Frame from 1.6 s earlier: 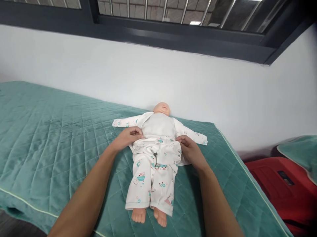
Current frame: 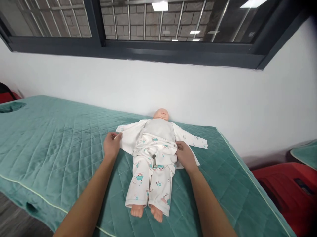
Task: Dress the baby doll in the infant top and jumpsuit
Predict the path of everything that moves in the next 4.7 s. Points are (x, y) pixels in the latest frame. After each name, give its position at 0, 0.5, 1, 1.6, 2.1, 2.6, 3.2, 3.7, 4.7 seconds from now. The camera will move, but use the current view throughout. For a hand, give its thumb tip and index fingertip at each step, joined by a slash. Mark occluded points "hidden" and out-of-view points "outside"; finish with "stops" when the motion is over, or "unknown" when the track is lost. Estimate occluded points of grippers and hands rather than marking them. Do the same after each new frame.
white printed baby top: (139, 132) (140, 132) (140, 133) (176, 131) stops
left hand: (121, 133)/(119, 135) (121, 142)/(119, 142) (118, 141)/(117, 142) (131, 137)/(131, 134) (156, 143)/(153, 139) (152, 126)/(148, 128) (145, 130)/(145, 134) (141, 137)/(143, 136) (141, 135)/(137, 135)
right hand: (173, 148)/(173, 144) (176, 156)/(176, 157) (177, 162)/(180, 170) (173, 145)/(172, 143) (167, 146)/(171, 146) (167, 133)/(170, 137) (172, 141)/(173, 143) (171, 149)/(169, 147) (172, 146)/(172, 146)

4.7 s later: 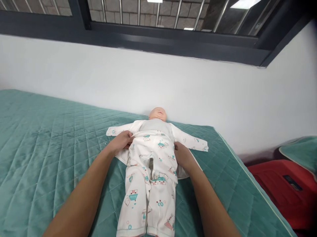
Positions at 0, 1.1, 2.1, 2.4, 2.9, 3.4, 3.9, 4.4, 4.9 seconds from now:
left hand: (137, 139)/(132, 138) (141, 135)/(146, 133) (147, 140)/(150, 134) (148, 136)/(149, 133) (145, 131)/(147, 132) (141, 134)/(142, 134) (147, 135)/(148, 135) (148, 130)/(146, 132) (150, 125)/(146, 129)
right hand: (172, 149)/(171, 149) (167, 147)/(164, 141) (168, 148)/(165, 141) (169, 146)/(164, 139) (167, 145)/(165, 137) unknown

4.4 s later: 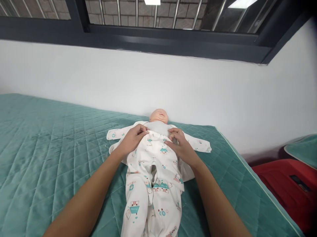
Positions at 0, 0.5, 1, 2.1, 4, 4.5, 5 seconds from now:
white printed baby pants: (154, 183) (154, 176) stops
left hand: (148, 131)/(146, 133) (150, 126)/(146, 130) (144, 128)/(142, 129) (133, 145)/(138, 136) (123, 146)/(128, 144) (122, 146)/(127, 141) (119, 219)/(125, 205)
right hand: (166, 140)/(170, 142) (168, 128)/(169, 130) (169, 133)/(170, 137) (187, 160)/(184, 143) unknown

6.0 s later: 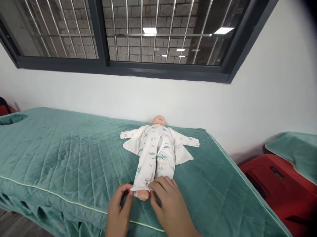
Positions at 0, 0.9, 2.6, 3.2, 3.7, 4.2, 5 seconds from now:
white printed baby top: (177, 142) (177, 142) (177, 142) (177, 142) (178, 143) (181, 141) (162, 130)
left hand: (134, 189)/(135, 188) (157, 181)/(160, 180) unknown
right hand: (154, 190)/(147, 190) (173, 188)/(170, 190) (176, 164)/(172, 168) (177, 169)/(172, 172) (189, 150)/(189, 152) (191, 145)/(190, 148) (166, 135)/(165, 137)

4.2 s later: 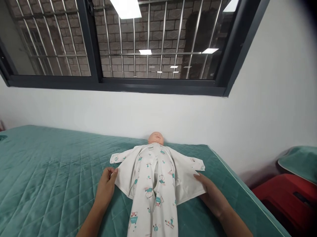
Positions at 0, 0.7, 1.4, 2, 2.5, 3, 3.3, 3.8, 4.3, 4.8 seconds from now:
white printed baby top: (180, 168) (156, 155) (156, 164) (158, 166) (157, 166) (157, 170) stops
left hand: (117, 168)/(116, 172) (152, 167)/(154, 172) (152, 143)/(155, 141) (155, 141)/(156, 143) (155, 144)/(157, 144) (154, 145)/(156, 144) (157, 144)/(157, 142) (155, 146)/(157, 142) (154, 146)/(156, 142) (151, 145)/(157, 144)
right hand: (193, 172)/(192, 176) (161, 162)/(160, 165) (159, 145)/(162, 148) (161, 143)/(159, 145) (157, 143)/(155, 143) (155, 146)/(156, 145) (155, 149)/(156, 146) (154, 150)/(154, 145) (154, 149)/(154, 143) (154, 146)/(154, 145)

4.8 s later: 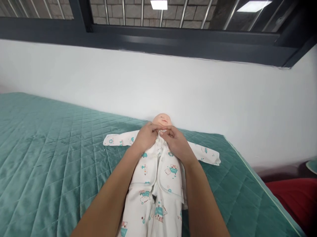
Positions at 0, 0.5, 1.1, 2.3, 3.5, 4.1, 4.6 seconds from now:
left hand: (156, 130)/(164, 129) (156, 137)/(161, 135) (161, 143)/(161, 144) (159, 146)/(162, 140) (159, 165)/(156, 165) (160, 159)/(159, 160) (163, 162)/(157, 163)
right hand: (161, 132)/(161, 130) (163, 147)/(163, 139) (163, 147)/(165, 150) (158, 152)/(161, 144) (162, 160)/(171, 170) (160, 151)/(163, 167) (161, 150)/(162, 163)

